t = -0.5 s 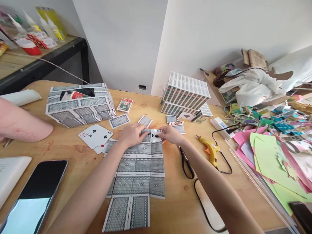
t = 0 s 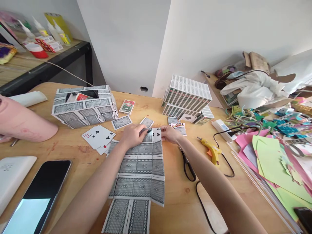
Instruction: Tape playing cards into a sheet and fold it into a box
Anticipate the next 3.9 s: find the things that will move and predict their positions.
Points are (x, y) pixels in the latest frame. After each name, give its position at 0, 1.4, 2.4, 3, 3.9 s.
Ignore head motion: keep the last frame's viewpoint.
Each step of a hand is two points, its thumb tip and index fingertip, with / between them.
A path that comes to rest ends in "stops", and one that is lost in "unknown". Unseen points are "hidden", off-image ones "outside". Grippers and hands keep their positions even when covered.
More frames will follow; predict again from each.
left hand: (147, 131)/(146, 131) (149, 132)/(147, 133) (149, 132)/(148, 134) stops
right hand: (155, 136)/(154, 134) (148, 138)/(155, 139) (154, 144)/(152, 138) (155, 141)/(152, 140) (158, 142)/(157, 140)

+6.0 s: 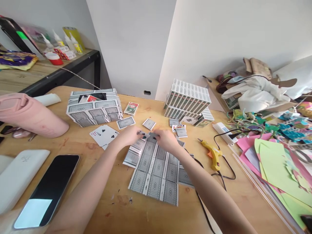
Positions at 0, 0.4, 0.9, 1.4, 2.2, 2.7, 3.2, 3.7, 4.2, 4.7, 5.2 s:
sheet of taped playing cards: (157, 166) (156, 169) (156, 169) (156, 170) (155, 170) (157, 166) (157, 165) (157, 162) (159, 161) stops
left hand: (143, 135)/(141, 139) (144, 138)/(140, 140) (144, 138)/(137, 141) (144, 138)/(138, 141) (143, 139)/(139, 142) (145, 131)/(148, 134) (146, 132)/(147, 136) (144, 129)/(149, 130) (145, 130)/(149, 130) (144, 127)/(148, 129) (146, 130)/(149, 132)
right hand: (158, 137)/(153, 137) (160, 138)/(156, 139) (160, 139)/(155, 139) (159, 139)/(155, 136) (157, 138)/(152, 139) (161, 134)/(156, 133) (159, 134)/(154, 135) (163, 131)/(158, 131) (164, 131)/(159, 131) (162, 129)/(156, 129) (160, 130)/(154, 131)

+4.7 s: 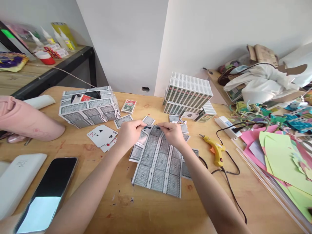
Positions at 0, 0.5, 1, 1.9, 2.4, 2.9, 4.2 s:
sheet of taped playing cards: (159, 159) (161, 159) (162, 140) (165, 152) (159, 128) (150, 134) (166, 142)
left hand: (142, 126)/(146, 128) (144, 128)/(147, 130) (147, 120)/(155, 119) (157, 155)/(161, 130) (143, 133)/(150, 112) (136, 126)/(120, 155) (143, 130)/(152, 125)
right hand: (161, 127)/(155, 127) (159, 128)/(153, 129) (175, 119)/(162, 118) (174, 158)/(162, 134) (161, 141)/(163, 116) (148, 148)/(156, 121) (190, 134)/(183, 131)

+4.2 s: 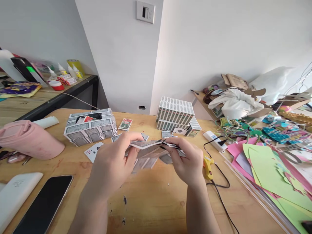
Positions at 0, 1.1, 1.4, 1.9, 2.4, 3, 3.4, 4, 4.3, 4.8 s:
sheet of taped playing cards: (151, 152) (149, 172) (150, 173) (151, 173) (151, 175) (153, 173) (155, 172) (152, 176) stops
left hand: (134, 144)/(141, 140) (136, 135)/(139, 132) (136, 136)/(139, 135) (136, 137)/(139, 135) (137, 138)/(141, 138) (140, 140)/(149, 137) (141, 143)/(147, 143) (139, 142)/(144, 140) (138, 139)/(141, 140) (137, 141)/(141, 141)
right hand: (170, 146)/(164, 143) (156, 136)/(154, 139) (155, 138)/(153, 140) (156, 138)/(153, 140) (156, 139)/(153, 141) (155, 140)/(150, 141) (153, 140)/(148, 142) (158, 144)/(154, 146) (152, 141)/(148, 141) (151, 142)/(147, 142)

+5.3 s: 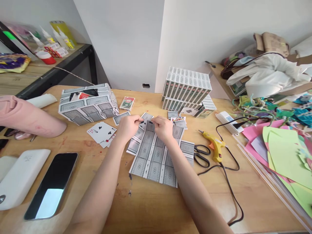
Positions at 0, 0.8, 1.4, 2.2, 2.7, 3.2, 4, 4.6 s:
sheet of taped playing cards: (157, 153) (149, 137) (140, 148) (130, 150) (131, 151) stops
left hand: (138, 121)/(143, 122) (115, 115)/(140, 116) (127, 127)/(126, 120) (141, 128)/(142, 121) (142, 129)/(142, 121) stops
right hand: (153, 121)/(149, 122) (167, 114)/(167, 113) (154, 131)/(152, 128) (147, 134)/(145, 132) (153, 137)/(148, 135) unknown

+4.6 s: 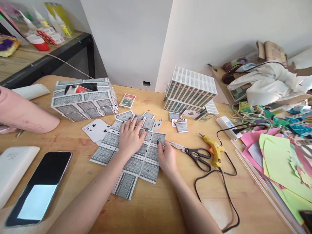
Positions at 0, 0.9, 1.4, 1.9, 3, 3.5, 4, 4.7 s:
sheet of taped playing cards: (132, 153) (148, 163) (151, 163) (158, 164) (155, 162) (144, 161) (140, 157) (140, 156)
left hand: (145, 131)/(143, 121) (148, 125)/(148, 119) (146, 124)/(150, 129) (150, 127)/(152, 129) (150, 122)/(150, 125) (142, 128)/(143, 120) (151, 138)/(149, 125) (151, 138)/(150, 125)
right hand: (159, 143)/(159, 148) (165, 134)/(161, 134) (167, 131)/(162, 131) (168, 132)/(163, 133) (166, 126)/(161, 127) (163, 130)/(161, 133) (163, 130)/(164, 131) (165, 129)/(165, 131)

